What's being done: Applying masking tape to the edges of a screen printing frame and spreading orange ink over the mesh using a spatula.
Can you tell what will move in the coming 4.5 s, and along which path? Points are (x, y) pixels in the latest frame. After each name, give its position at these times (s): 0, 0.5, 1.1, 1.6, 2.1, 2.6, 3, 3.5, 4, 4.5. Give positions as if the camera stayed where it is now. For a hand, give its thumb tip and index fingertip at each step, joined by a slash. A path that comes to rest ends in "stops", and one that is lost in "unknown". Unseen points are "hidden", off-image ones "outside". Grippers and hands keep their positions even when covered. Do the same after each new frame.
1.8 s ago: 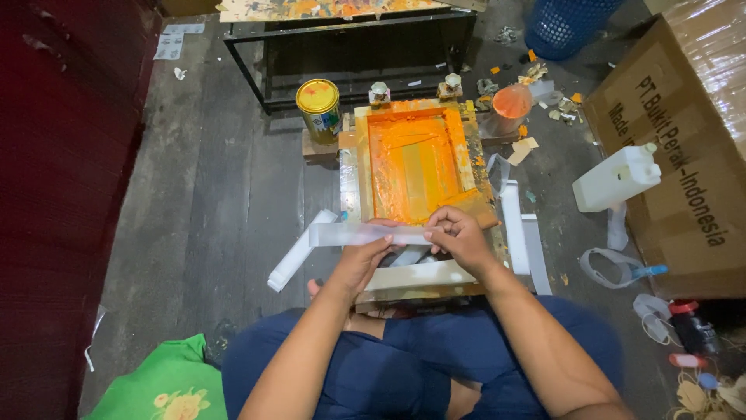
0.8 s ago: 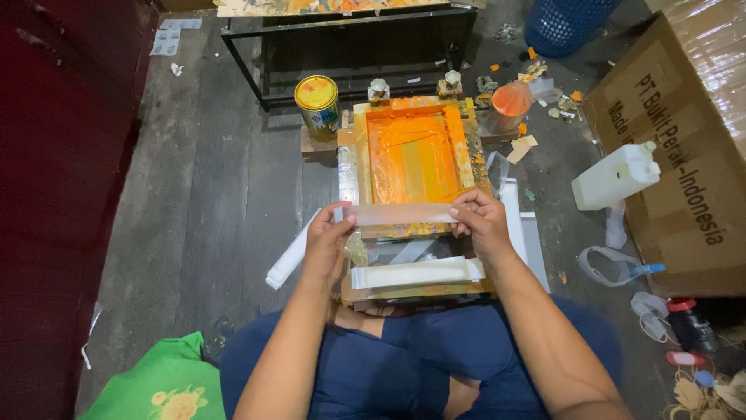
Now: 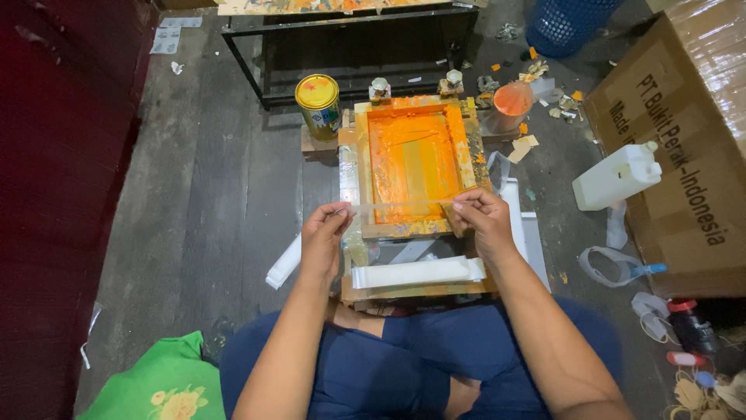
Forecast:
translucent white plastic strip: (401, 205) (401, 204) (402, 206) (408, 205) (415, 206) (436, 219) (459, 233) (458, 238) (444, 236) (432, 233)
left hand: (348, 212)/(346, 205) (346, 213)/(343, 210) (346, 217)/(345, 205) (347, 221)/(349, 200) (358, 220)/(353, 203) (377, 229)/(373, 211) (393, 245)/(394, 226) (397, 248)/(397, 233) (387, 236)/(382, 229) (384, 229)/(373, 224)
right hand: (454, 205)/(456, 199) (464, 203)/(459, 204) (448, 207)/(462, 191) (456, 204)/(467, 181) (468, 197)/(458, 182) (437, 216)/(428, 200) (416, 237)/(408, 219) (409, 243)/(402, 227) (412, 240)/(405, 222) (415, 237)/(408, 218)

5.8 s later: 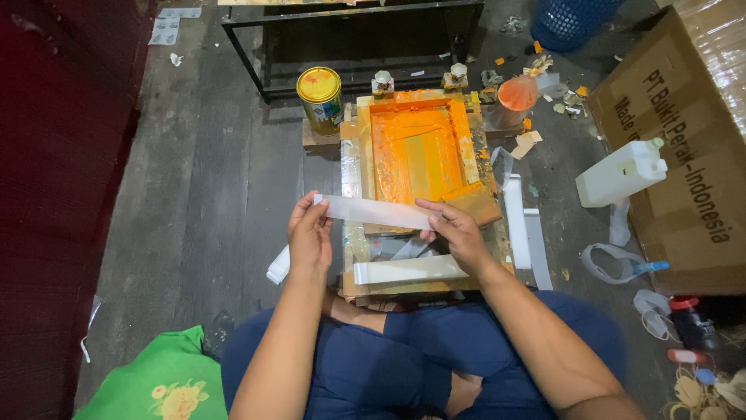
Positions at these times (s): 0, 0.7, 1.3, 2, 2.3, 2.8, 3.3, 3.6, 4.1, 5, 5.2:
translucent white plastic strip: (377, 212) (379, 211) (377, 210) (363, 235) (369, 231) (375, 230) (384, 228) (389, 226) (400, 223) (412, 218) (413, 217)
left hand: (327, 200)/(316, 192) (326, 200)/(316, 199) (360, 210)/(363, 189) (397, 236)/(410, 226) (394, 226)/(407, 219) (392, 225)/(403, 215) (389, 224)/(399, 214) (389, 224)/(399, 213) (390, 224)/(398, 211) (386, 222)/(394, 209) (384, 223)/(392, 208)
right hand: (431, 217)/(420, 200) (431, 215)/(424, 203) (434, 214)/(429, 203) (420, 234)/(428, 225) (424, 234)/(433, 224) (430, 231)/(439, 223) (438, 224)/(448, 217) (444, 220)/(453, 213) (454, 214)/(463, 208) (466, 205)/(476, 200) (468, 204)/(477, 197)

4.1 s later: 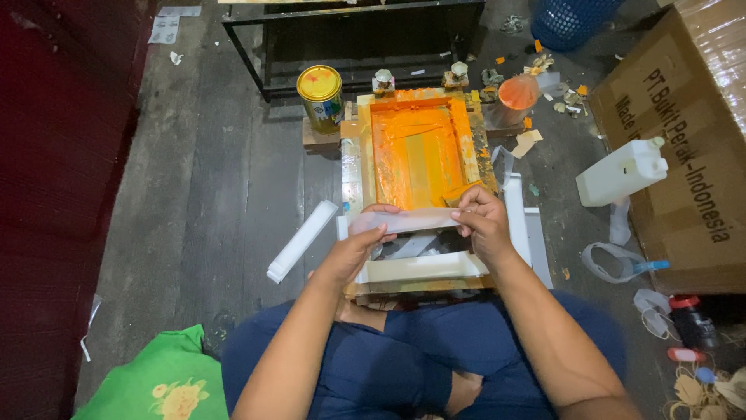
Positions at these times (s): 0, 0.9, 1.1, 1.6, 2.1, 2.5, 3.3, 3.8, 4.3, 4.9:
translucent white plastic strip: (400, 220) (413, 216) (413, 215) (412, 214) (409, 211) (407, 208) (352, 196) (276, 202) (303, 236) (305, 234)
left hand: (390, 222)/(398, 209) (386, 220)/(394, 206) (384, 221)/(392, 206) (383, 219)/(390, 204) (380, 220)/(384, 199) (382, 219)/(378, 196) (299, 214)/(297, 198) (239, 244)/(235, 226) (277, 264)/(275, 263) (285, 271)/(275, 260)
right hand: (454, 212)/(463, 206) (467, 203)/(476, 198) (468, 202)/(477, 196) (471, 199)/(476, 191) (469, 196)/(472, 189) (469, 192)/(470, 187) (412, 187)/(417, 179) (308, 170)/(299, 157) (320, 197)/(316, 194) (331, 219)/(314, 196)

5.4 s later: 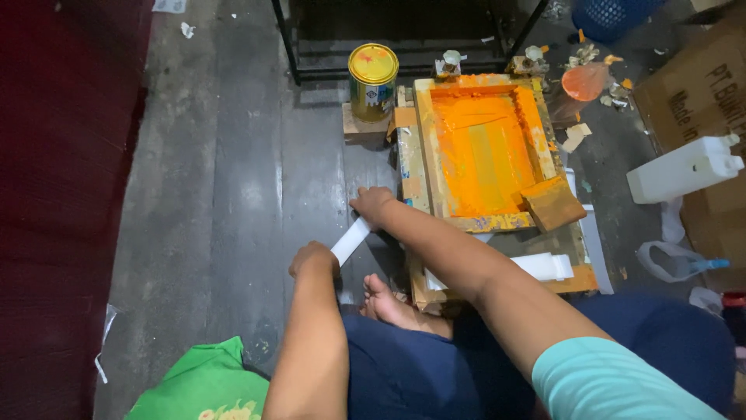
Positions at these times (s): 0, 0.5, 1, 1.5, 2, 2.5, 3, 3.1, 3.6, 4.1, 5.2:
translucent white plastic strip: (519, 268) (519, 268) (519, 268) (519, 268) (491, 273) (481, 269) (499, 278) (506, 284) outside outside hidden
left hand: (328, 268)/(321, 264) (341, 251)/(311, 237) (397, 254)/(381, 220) (403, 277)/(379, 245) (425, 277)/(426, 249) (415, 274)/(416, 271) (428, 273)/(433, 273) (428, 275)/(433, 274) (523, 403)/(522, 392) outside outside
right hand: (376, 221)/(356, 204) (412, 245)/(389, 217) (535, 239)/(539, 199) (521, 238)/(516, 210) (517, 264)/(509, 247) (506, 261)/(513, 256) (530, 257)/(523, 251) (538, 263)/(529, 260) (703, 374)/(712, 365) outside outside

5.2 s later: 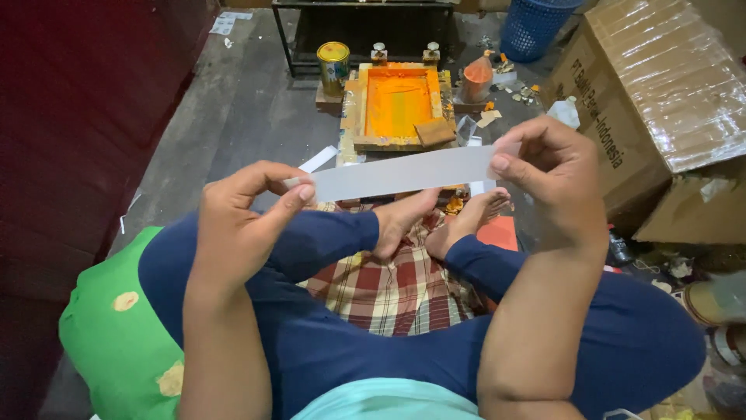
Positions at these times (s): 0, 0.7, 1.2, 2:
translucent white plastic strip: (401, 173) (401, 131) (382, 91) (373, 120)
left hand: (307, 191)/(311, 184) (300, 150)/(300, 138) (309, 103)/(301, 92) (318, 123)/(316, 120)
right hand: (486, 159)/(495, 148) (503, 128)/(519, 111) (459, 85)/(470, 79) (421, 122)/(425, 120)

